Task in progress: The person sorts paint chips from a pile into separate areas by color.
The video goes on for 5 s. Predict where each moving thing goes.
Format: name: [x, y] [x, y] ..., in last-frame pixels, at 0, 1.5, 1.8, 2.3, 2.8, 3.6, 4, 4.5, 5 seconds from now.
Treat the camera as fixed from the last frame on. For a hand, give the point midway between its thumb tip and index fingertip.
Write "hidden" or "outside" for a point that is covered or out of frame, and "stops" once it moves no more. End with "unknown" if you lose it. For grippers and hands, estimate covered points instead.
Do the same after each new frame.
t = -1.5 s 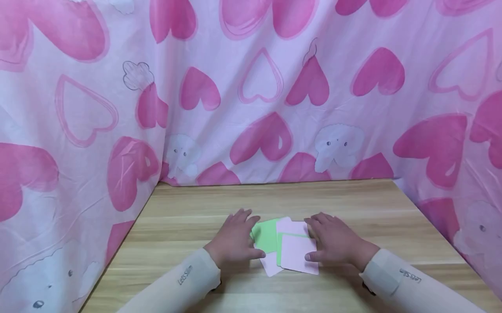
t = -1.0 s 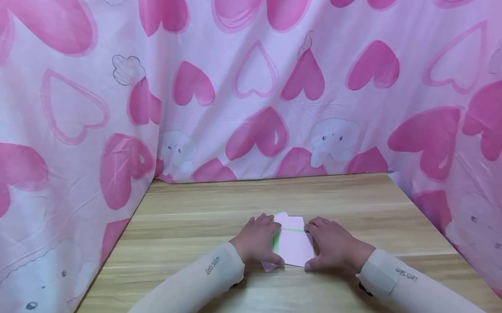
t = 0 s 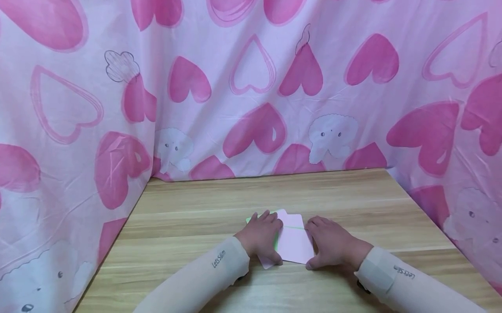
pink paint chip: [294, 245] [271, 236] [253, 234] [226, 231] [208, 235] [204, 235] [204, 236] [205, 237] [209, 240]
left hand: [283, 247] [260, 238] [244, 237] [217, 233] [201, 238] [198, 241] [198, 241] [201, 239] [215, 230]
right hand: [308, 250] [282, 239] [267, 236] [239, 233] [222, 238] [219, 239] [219, 239] [222, 236] [235, 225]

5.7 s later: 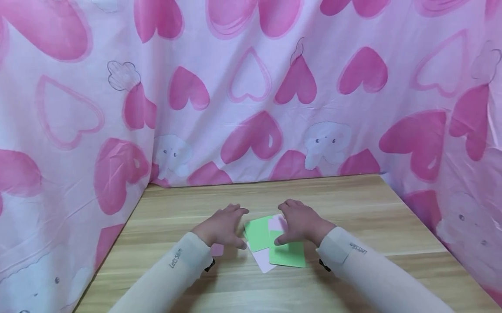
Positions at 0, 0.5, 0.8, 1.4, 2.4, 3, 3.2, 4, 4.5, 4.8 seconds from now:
green paint chip: [287, 251] [287, 251] [285, 246] [284, 244] [285, 240] [294, 237] [300, 232] [326, 224] [333, 222] [334, 219]
left hand: [248, 230] [269, 241] [275, 247] [276, 250] [277, 245] [286, 241] [295, 238] [324, 234] [328, 236] [329, 237]
right hand: [279, 227] [293, 241] [295, 249] [297, 252] [297, 251] [306, 246] [315, 244] [344, 238] [348, 238] [348, 239]

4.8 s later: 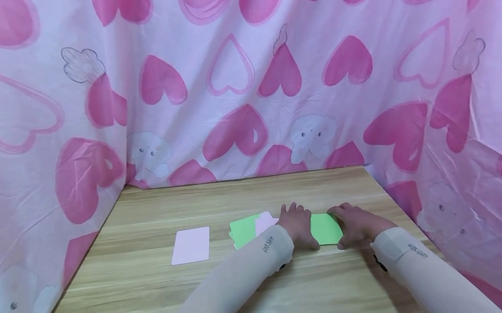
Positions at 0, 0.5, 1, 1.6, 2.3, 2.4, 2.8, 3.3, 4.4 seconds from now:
pink paint chip: [265, 225] [265, 225] [265, 225] [265, 225] [268, 240] [268, 239] [268, 237] [268, 236] [247, 232]
left hand: [316, 233] [314, 233] [301, 226] [269, 223] [262, 236] [262, 236] [262, 235] [263, 234] [241, 231]
right hand: [335, 234] [335, 233] [329, 229] [300, 230] [282, 236] [282, 237] [282, 238] [282, 238] [263, 230]

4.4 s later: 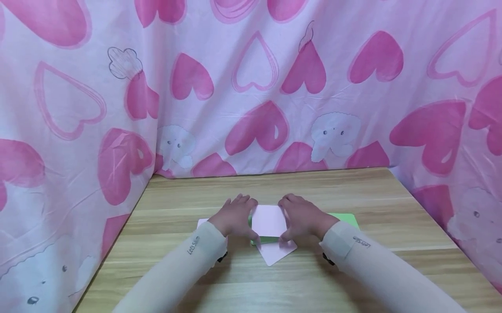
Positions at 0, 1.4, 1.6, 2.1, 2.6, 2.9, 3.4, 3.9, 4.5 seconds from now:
pink paint chip: [268, 221] [199, 223] [199, 223] [198, 219] [195, 219] [199, 219] [207, 220] stops
green paint chip: [267, 240] [267, 240] [267, 240] [267, 240] [267, 240] [267, 240] [267, 240] [267, 240] [265, 227]
left hand: [259, 224] [199, 236] [199, 236] [200, 235] [199, 236] [202, 234] [218, 226] [241, 226] [255, 232]
right hand: [281, 224] [221, 235] [220, 235] [220, 235] [220, 234] [221, 234] [235, 223] [264, 219] [276, 228]

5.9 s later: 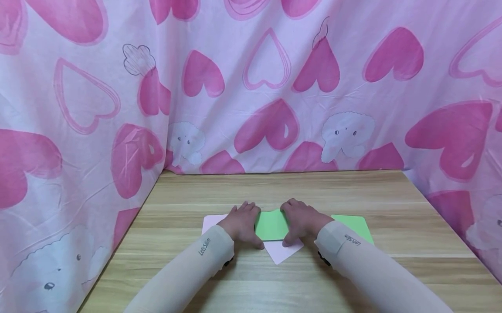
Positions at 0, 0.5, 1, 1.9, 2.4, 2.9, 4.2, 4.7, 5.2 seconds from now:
green paint chip: [271, 225] [273, 223] [289, 224] [346, 225] [355, 226] [360, 224] [345, 227] stops
left hand: [263, 229] [264, 228] [277, 225] [327, 230] [342, 235] [346, 235] [312, 216] [283, 217] [274, 233]
right hand: [283, 229] [285, 226] [298, 225] [350, 231] [364, 235] [368, 236] [348, 229] [308, 230] [290, 234]

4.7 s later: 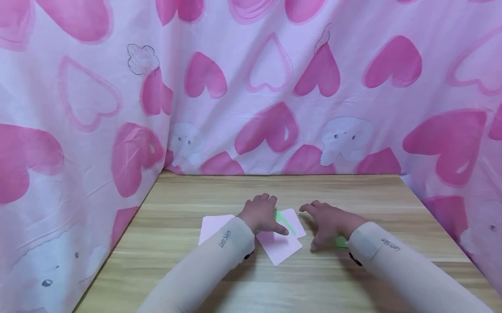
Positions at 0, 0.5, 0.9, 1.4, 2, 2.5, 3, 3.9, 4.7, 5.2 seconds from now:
pink paint chip: [278, 243] [278, 243] [279, 241] [278, 239] [280, 237] [279, 236] [281, 235] [283, 232] [258, 224] [236, 220]
left hand: [283, 219] [274, 234] [273, 244] [273, 246] [272, 246] [272, 246] [272, 248] [272, 243] [249, 233] [229, 225]
right hand: [308, 231] [290, 235] [286, 240] [284, 239] [286, 238] [287, 238] [288, 240] [289, 239] [269, 230] [248, 225]

